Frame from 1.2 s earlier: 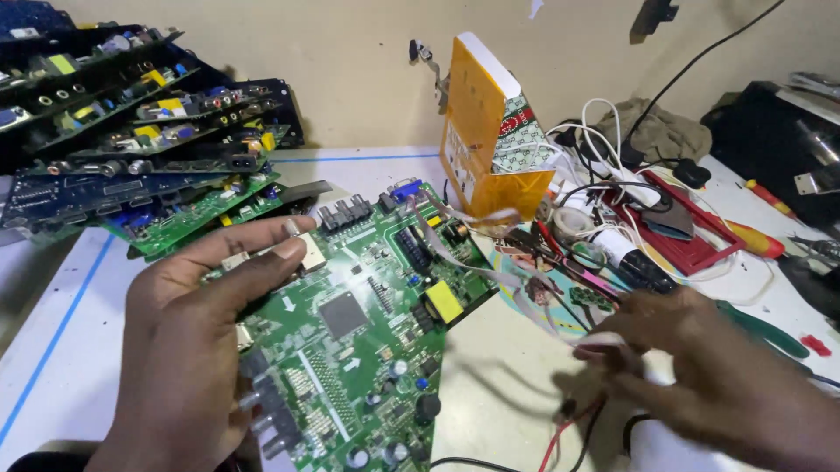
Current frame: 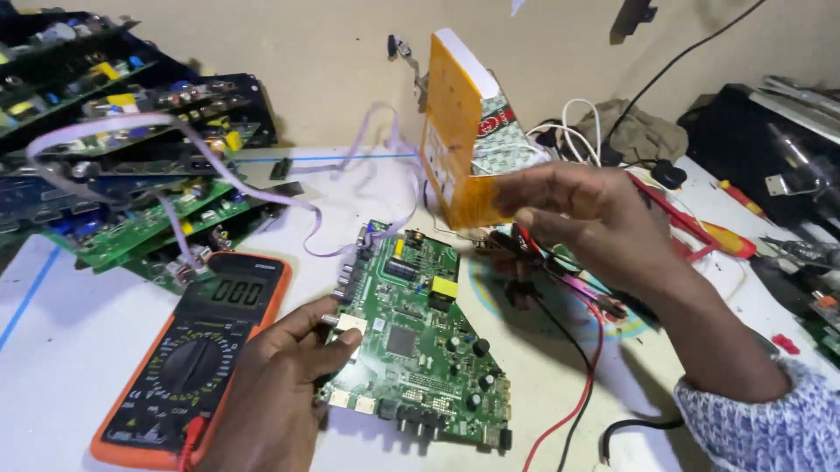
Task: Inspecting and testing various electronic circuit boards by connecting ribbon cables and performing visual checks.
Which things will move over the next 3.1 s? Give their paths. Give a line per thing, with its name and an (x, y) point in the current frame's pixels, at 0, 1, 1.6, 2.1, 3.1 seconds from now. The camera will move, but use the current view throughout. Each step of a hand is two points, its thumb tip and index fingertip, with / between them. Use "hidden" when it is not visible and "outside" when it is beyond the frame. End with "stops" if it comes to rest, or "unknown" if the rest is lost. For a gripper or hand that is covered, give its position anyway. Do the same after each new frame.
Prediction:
green circuit board with yellow transformer: (413, 341) (404, 343) (407, 376) (386, 344) outside
lilac ribbon cable with yellowish square end: (203, 147) (266, 462) (287, 439) (207, 333) outside
lilac ribbon cable with small green sensor board: (394, 138) (386, 191) (400, 211) (403, 188) (455, 279)
black power cable with white connector: (619, 427) (619, 427) outside outside outside
left hand: (358, 312)/(357, 308) (325, 321)/(332, 301) (367, 375)/(338, 297) (308, 342)/(316, 274) (478, 466)/(458, 384)
right hand: (499, 255)/(471, 219) (520, 310)/(509, 286) outside (537, 410)/(550, 414) outside/(645, 460)

